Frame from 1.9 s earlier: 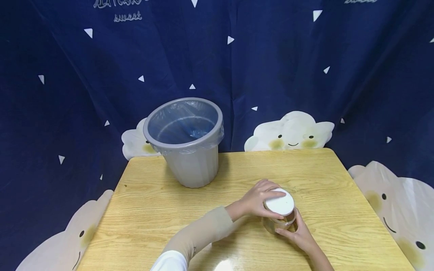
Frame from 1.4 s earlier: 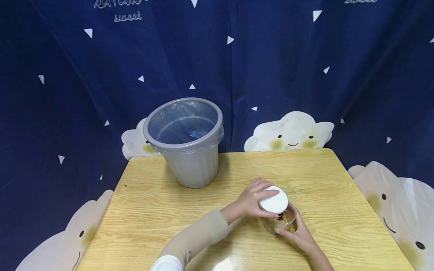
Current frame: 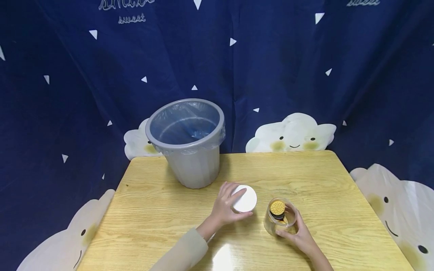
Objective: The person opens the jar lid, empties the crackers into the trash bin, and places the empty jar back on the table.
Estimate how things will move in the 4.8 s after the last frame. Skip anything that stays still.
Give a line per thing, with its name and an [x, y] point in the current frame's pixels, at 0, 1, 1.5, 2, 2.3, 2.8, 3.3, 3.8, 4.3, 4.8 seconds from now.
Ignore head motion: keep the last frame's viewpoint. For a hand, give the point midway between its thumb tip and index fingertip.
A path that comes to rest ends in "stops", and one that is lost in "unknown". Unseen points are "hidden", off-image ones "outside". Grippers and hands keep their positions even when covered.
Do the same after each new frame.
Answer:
round white jar lid: [244, 199] [218, 202] [212, 206] [207, 208] [207, 210] [207, 212] stops
left hand: [250, 203] [225, 205] [218, 208] [214, 209] [213, 210] [213, 213] [214, 215] [214, 215] [213, 211] [194, 192]

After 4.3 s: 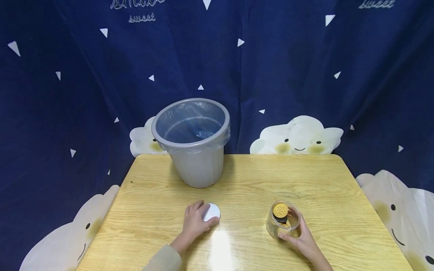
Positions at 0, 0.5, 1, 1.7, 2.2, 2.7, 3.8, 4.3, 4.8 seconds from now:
left hand: [215, 211] [197, 192] [174, 170] [150, 145] [149, 132] [153, 123] [160, 118] stops

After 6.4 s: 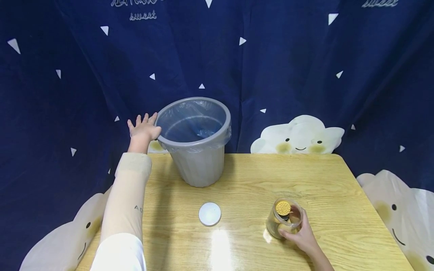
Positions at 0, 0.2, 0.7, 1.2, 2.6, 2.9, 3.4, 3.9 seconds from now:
clear plastic jar: [283, 218] [283, 216] [285, 206] [286, 186] [272, 139] [268, 134] [261, 124] [253, 115]
stack of round crackers: [283, 211] [283, 209] [285, 199] [285, 180] [271, 136] [262, 133] [257, 124] [249, 116]
right hand: [287, 217] [288, 215] [289, 204] [289, 185] [274, 142] [273, 136] [266, 127] [258, 118]

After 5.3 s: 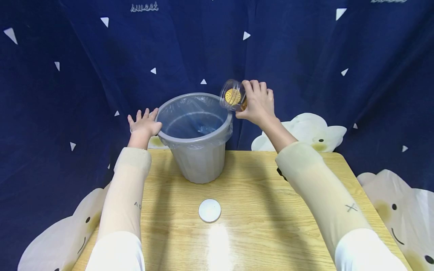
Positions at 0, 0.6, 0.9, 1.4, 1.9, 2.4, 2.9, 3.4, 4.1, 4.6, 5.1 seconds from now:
clear plastic jar: [237, 96] [233, 96] [231, 97] [228, 99] [225, 100] [223, 101] [221, 101] [219, 101] [219, 100] [220, 95] [220, 95]
stack of round crackers: [234, 97] [229, 96] [226, 97] [223, 99] [221, 101] [220, 102] [217, 103] [215, 104] [214, 106] [210, 128] hidden
right hand: [241, 98] [235, 97] [231, 98] [228, 101] [226, 104] [224, 105] [223, 103] [221, 100] [215, 100] stops

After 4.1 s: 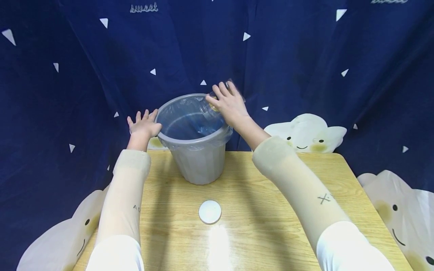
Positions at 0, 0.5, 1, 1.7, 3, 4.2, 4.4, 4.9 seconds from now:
clear plastic jar: [219, 101] [220, 96] [220, 96] [222, 95] [243, 101] [276, 138] [277, 142] [281, 159]
stack of round crackers: [214, 107] [210, 129] hidden hidden hidden hidden hidden hidden
right hand: [215, 101] [214, 99] [214, 98] [222, 98] [246, 102] [278, 141] [280, 145] [283, 162]

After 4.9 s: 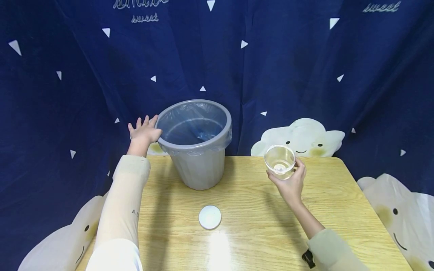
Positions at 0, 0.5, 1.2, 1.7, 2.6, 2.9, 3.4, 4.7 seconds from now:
clear plastic jar: [280, 163] [282, 176] [282, 189] [280, 194] [281, 198] stops
right hand: [282, 165] [284, 179] [283, 192] [282, 197] [282, 201] stops

